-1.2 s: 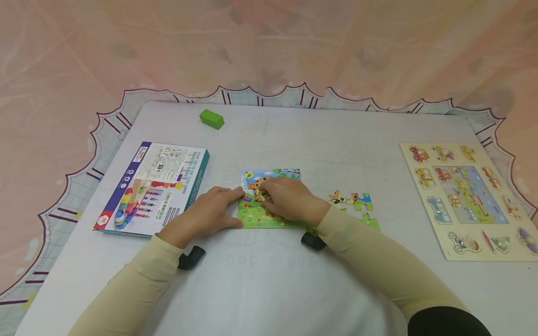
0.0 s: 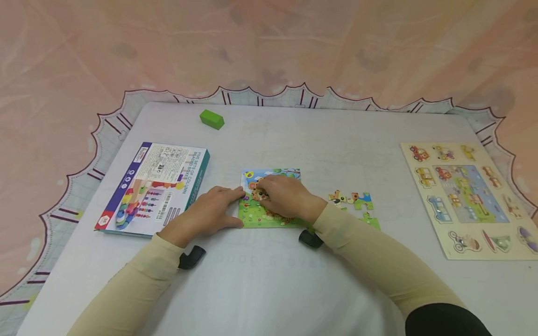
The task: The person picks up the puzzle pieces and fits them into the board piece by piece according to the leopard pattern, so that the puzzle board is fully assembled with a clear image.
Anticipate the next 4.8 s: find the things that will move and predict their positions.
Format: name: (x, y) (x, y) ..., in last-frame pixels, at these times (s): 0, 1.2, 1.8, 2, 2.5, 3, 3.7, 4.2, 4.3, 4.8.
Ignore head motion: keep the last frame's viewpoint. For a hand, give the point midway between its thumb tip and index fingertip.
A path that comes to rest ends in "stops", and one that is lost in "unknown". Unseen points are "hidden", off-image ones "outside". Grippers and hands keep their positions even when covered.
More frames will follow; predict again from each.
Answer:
right hand: (254, 196) (252, 195) (252, 195) (255, 191) (288, 185) (316, 189) (333, 198) stops

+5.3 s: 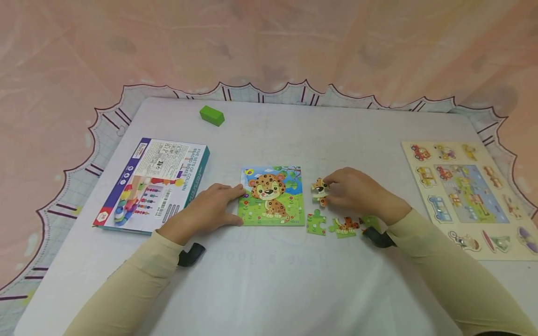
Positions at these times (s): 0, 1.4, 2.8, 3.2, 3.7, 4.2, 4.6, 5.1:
leopard face puzzle piece: (321, 190) (280, 191) (270, 190) stops
right hand: (321, 191) (280, 195) (270, 194) (268, 194) stops

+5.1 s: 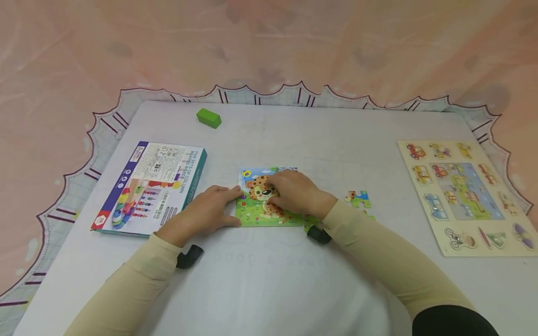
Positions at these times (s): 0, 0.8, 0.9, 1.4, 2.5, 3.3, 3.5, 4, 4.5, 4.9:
blue and green puzzle piece: (358, 199) hidden hidden hidden (357, 196) (348, 195) (345, 194) (341, 195) stops
right hand: (263, 193) (300, 186) (306, 186) (330, 187) (347, 197) (340, 195) stops

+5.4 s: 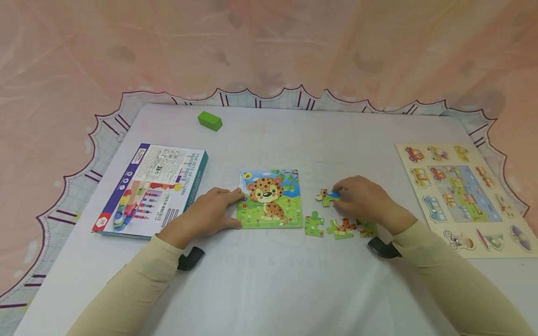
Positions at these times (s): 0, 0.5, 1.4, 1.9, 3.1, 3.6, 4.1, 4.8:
blue and green puzzle piece: (329, 197) (309, 199) (289, 194) stops
right hand: (329, 197) (309, 199) (287, 199) (284, 198) (286, 195) (302, 207) (310, 220) (311, 219)

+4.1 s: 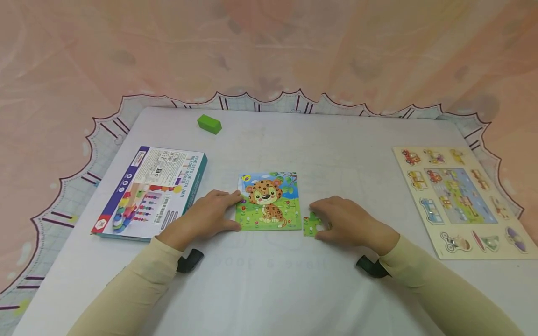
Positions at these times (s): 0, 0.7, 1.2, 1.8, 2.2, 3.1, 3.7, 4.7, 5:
green grass corner puzzle piece: (312, 225) (310, 222) (309, 221) (303, 217) (286, 216) (269, 214) (262, 215) (254, 214) (252, 214)
right hand: (308, 222) (310, 221) (310, 221) (303, 215) (285, 217) (269, 215) (263, 213) (251, 214) (249, 215)

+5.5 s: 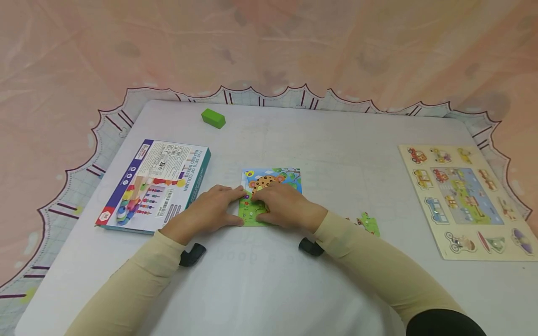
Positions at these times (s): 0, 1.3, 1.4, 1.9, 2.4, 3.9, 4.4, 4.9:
leopard body puzzle piece: hidden hidden hidden hidden (342, 229) (340, 225) (331, 219) (324, 213)
right hand: (249, 210) (249, 211) (249, 211) (250, 209) (284, 198) (332, 218) (326, 214) (319, 212)

